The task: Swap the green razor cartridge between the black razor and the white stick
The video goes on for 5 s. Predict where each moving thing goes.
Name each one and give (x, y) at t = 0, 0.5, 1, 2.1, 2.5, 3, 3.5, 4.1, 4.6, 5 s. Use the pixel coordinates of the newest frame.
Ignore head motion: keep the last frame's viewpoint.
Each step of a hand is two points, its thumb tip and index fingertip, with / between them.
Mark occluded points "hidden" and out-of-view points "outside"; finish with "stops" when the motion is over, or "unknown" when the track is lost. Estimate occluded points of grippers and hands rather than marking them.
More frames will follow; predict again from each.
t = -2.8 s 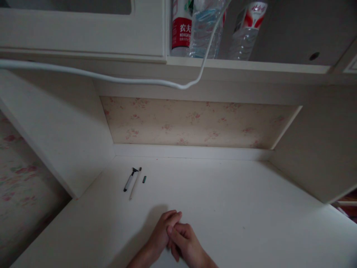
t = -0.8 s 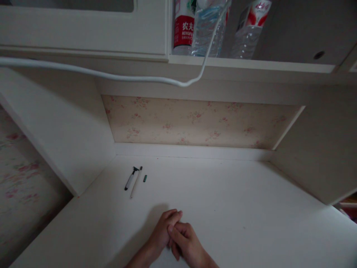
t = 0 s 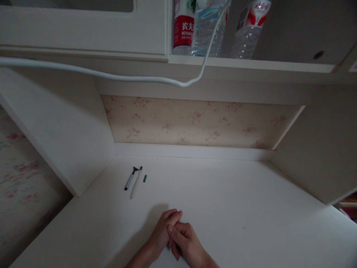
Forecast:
black and silver razor handle: (129, 179) (129, 179) (129, 179) (129, 179) (129, 179) (131, 177) (126, 176) (181, 201) (189, 215) (190, 218)
green razor cartridge: (136, 168) (136, 168) (136, 168) (136, 168) (136, 168) (136, 169) (129, 167) (184, 180) (193, 192) (186, 196)
left hand: (180, 211)/(177, 211) (180, 210)/(177, 211) (181, 211)/(178, 211) (180, 212)/(178, 211) (171, 202)/(167, 213) (131, 180)/(128, 183) (126, 181)/(124, 187) (178, 203)/(181, 214) (186, 217)/(186, 233) (177, 208)/(180, 209)
right hand: (170, 224)/(172, 250) (170, 224)/(172, 249) (170, 224)/(171, 248) (170, 224)/(173, 250) (166, 227)/(169, 246) (163, 229)/(167, 244) (162, 230)/(165, 244) (192, 199)/(182, 202) (193, 199)/(184, 205) (191, 202)/(184, 211)

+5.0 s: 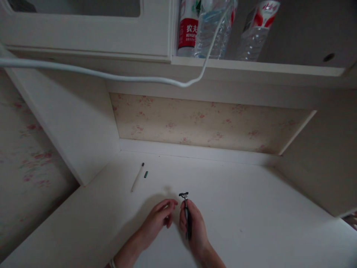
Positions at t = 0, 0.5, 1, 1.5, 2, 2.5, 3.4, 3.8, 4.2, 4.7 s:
black and silver razor handle: (186, 215) (183, 226) (183, 226) (184, 224) (189, 210) (188, 200) (182, 190) (180, 195) stops
green razor cartridge: (184, 194) (174, 203) (174, 202) (169, 196) (168, 195) (170, 206) (167, 204) (170, 207) (172, 208) (178, 213)
left hand: (174, 205)/(177, 206) (170, 205)/(177, 200) (171, 204)/(177, 200) (166, 198)/(172, 195) (166, 197)/(171, 196) (173, 213)/(169, 199) (173, 210)/(169, 197) (174, 212)/(171, 199) (175, 213)/(172, 201) (173, 213)/(178, 204)
right hand: (188, 200)/(181, 209) (179, 206)/(175, 220) (180, 205)/(175, 220) (182, 205)/(178, 220) (190, 198)/(182, 198) (185, 200)/(184, 197) (185, 191)/(185, 188) (179, 201)/(177, 206) (177, 204)/(176, 212) (181, 209)/(180, 215)

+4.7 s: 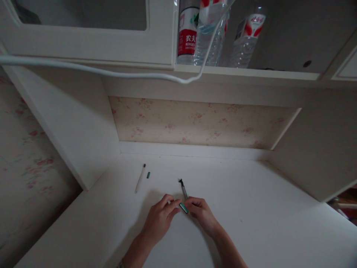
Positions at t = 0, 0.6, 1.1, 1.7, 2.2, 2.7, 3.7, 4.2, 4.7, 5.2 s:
green razor cartridge: (184, 208) (182, 206) (167, 191) (166, 190) (169, 192) stops
white toothbrush: (141, 178) (141, 178) (141, 178) (144, 178) (183, 186) (176, 199) (171, 203) (174, 200) (176, 197) (172, 202)
left hand: (178, 209)/(181, 201) (176, 207)/(181, 204) (161, 195)/(164, 190) (160, 195)/(162, 190) (163, 196)/(165, 191) stops
right hand: (185, 204)/(185, 210) (189, 195)/(186, 206) (154, 199)/(150, 198) (144, 188)/(142, 186) (182, 200)/(184, 189) (177, 217)/(176, 201) (173, 213)/(170, 215) unknown

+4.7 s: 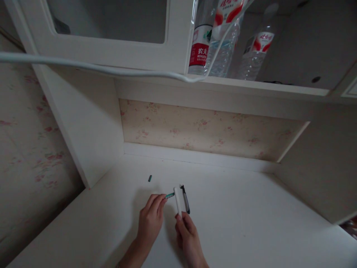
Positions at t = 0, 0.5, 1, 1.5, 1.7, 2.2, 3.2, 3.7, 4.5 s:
white toothbrush: (178, 203) (174, 208) (170, 209) (177, 204) (175, 206) (172, 208) (177, 206) (173, 211) (175, 208)
right hand: (177, 216)/(174, 222) (175, 218)/(172, 226) (174, 220)/(170, 229) (178, 216)/(174, 225) (177, 217)/(174, 227) (175, 218)/(172, 229) (176, 218)/(175, 231) stops

